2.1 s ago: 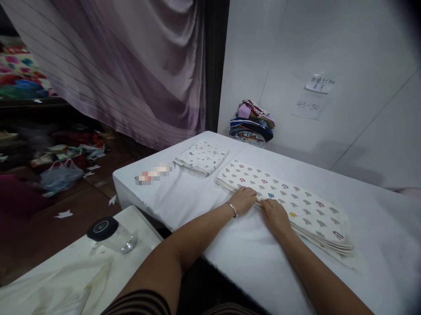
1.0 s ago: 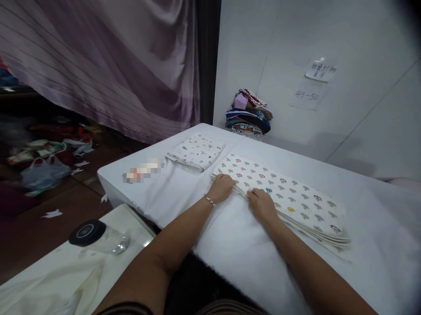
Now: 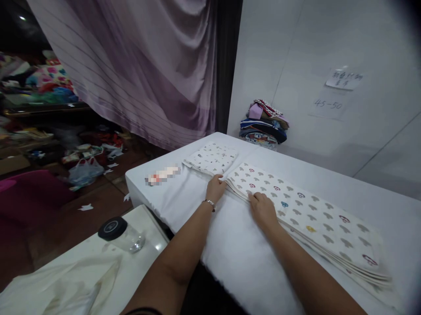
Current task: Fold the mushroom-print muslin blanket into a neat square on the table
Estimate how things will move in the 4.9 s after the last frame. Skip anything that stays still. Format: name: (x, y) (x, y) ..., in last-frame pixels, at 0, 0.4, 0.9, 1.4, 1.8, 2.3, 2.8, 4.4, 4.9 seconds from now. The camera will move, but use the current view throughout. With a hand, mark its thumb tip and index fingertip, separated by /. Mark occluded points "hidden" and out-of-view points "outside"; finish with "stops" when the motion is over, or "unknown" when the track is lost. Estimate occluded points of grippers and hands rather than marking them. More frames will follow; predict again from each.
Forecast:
mushroom-print muslin blanket: (297, 204) (296, 204) (294, 203) (293, 202) (292, 203) (291, 203) (291, 203) (272, 194) (285, 200)
left hand: (223, 183)/(223, 177) (225, 181)/(225, 180) (225, 181)/(225, 180) (224, 181)/(226, 180) (223, 182)/(223, 183) (225, 181)/(225, 184) (224, 185)/(221, 186) unknown
right hand: (252, 201)/(250, 197) (239, 194)/(238, 193) (227, 182)/(228, 186) (226, 185)/(227, 186) (228, 181)/(228, 184) (228, 180)/(228, 181) (226, 185)/(226, 186) (403, 276)/(401, 279) (398, 274)/(405, 263)

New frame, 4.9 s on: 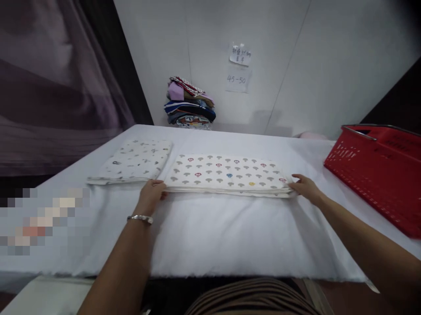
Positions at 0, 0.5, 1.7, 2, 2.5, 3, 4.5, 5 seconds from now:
mushroom-print muslin blanket: (224, 173) (231, 180) (237, 181) (237, 180) (237, 181) (236, 180) (234, 180) (230, 181)
left hand: (164, 187)/(162, 184) (166, 203)/(164, 200) (205, 202)/(205, 200) (203, 201)/(205, 200) (204, 203)/(204, 201) (199, 198)/(204, 194) (192, 206)/(204, 197) (192, 205)/(203, 197)
right hand: (288, 185)/(289, 177) (288, 187)/(288, 180) (233, 199)/(229, 198) (230, 198)/(225, 197) (229, 201)/(225, 199) (229, 197)/(224, 194) (211, 164)/(215, 162) (201, 162)/(207, 162)

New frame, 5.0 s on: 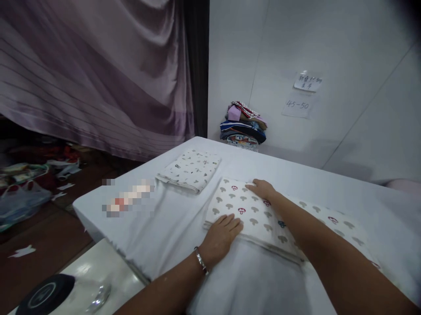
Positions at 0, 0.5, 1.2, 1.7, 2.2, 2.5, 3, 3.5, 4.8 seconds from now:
mushroom-print muslin blanket: (280, 219) (293, 213) (275, 213) (279, 217) (285, 220) (287, 221) (286, 221) (275, 213) (274, 213)
left hand: (231, 232)/(244, 226) (230, 231)/(243, 225) (225, 228)/(227, 222) (219, 217)/(218, 215) (231, 227)/(235, 224) (236, 228)/(243, 223) (238, 232)/(244, 230) (288, 247)/(296, 249) (350, 272)/(338, 274)
right hand: (246, 184)/(252, 185) (232, 180)/(238, 181) (276, 228)/(271, 213) outside/(412, 286) (330, 272)/(316, 259) (311, 260)/(298, 248) (315, 263)/(300, 249) (389, 293)/(366, 273) unknown

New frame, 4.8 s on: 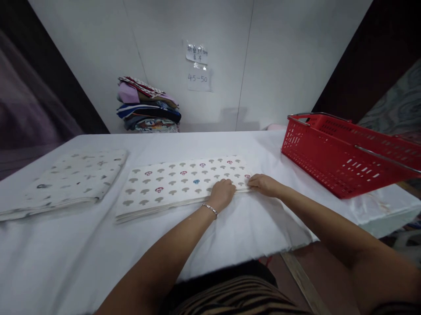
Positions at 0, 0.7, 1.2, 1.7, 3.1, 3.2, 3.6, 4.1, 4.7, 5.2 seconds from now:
mushroom-print muslin blanket: (186, 181) (187, 180) (185, 181) (183, 178) (197, 183) stops
left hand: (235, 190)/(232, 195) (234, 193)/(234, 195) (235, 194)/(236, 195) (212, 187)/(208, 177) (117, 217)/(123, 209) (112, 225)/(119, 215) (119, 227)/(119, 224) (118, 224)/(121, 226) (115, 229)/(116, 231) (113, 228)/(118, 224)

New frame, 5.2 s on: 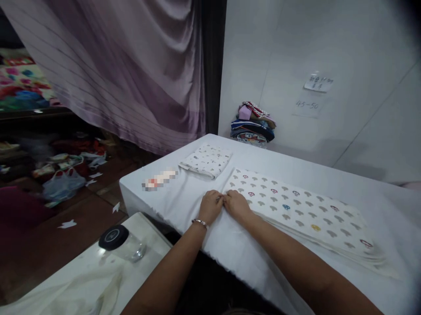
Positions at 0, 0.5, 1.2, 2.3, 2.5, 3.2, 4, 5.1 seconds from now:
mushroom-print muslin blanket: (292, 204) (286, 201) (280, 199) (278, 199) (279, 199) (287, 202) (323, 205) (337, 211)
left hand: (221, 199)/(224, 198) (222, 197)/(223, 198) (246, 198)/(243, 188) unknown
right hand: (224, 201)/(224, 200) (304, 233)/(296, 226) (342, 244)/(338, 230) (283, 192)/(283, 186) stops

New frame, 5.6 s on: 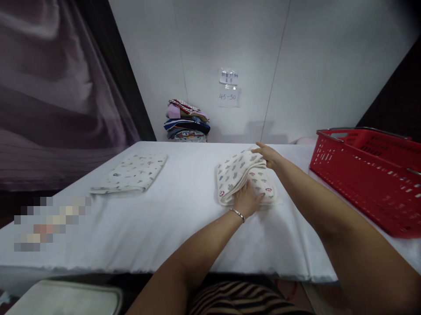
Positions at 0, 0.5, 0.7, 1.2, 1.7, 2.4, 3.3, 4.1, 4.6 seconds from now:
mushroom-print muslin blanket: (241, 174) (241, 174) (240, 175) (245, 180) (245, 179) (245, 181) (246, 179) (242, 182) (243, 184)
left hand: (263, 195)/(251, 181) (248, 191)/(236, 188) (247, 195)/(235, 191) (251, 207)/(242, 200) (251, 213)/(244, 199) (247, 217)/(247, 211) (242, 205)/(243, 197) (241, 204)/(242, 195) (226, 177)/(224, 176)
right hand: (251, 151)/(257, 143) (247, 152)/(251, 143) (252, 156)/(255, 147) (263, 179)/(267, 169) (265, 179)/(267, 168) (267, 179)/(271, 172) (264, 202)/(257, 197) (254, 179)/(255, 174) (261, 177)/(262, 179)

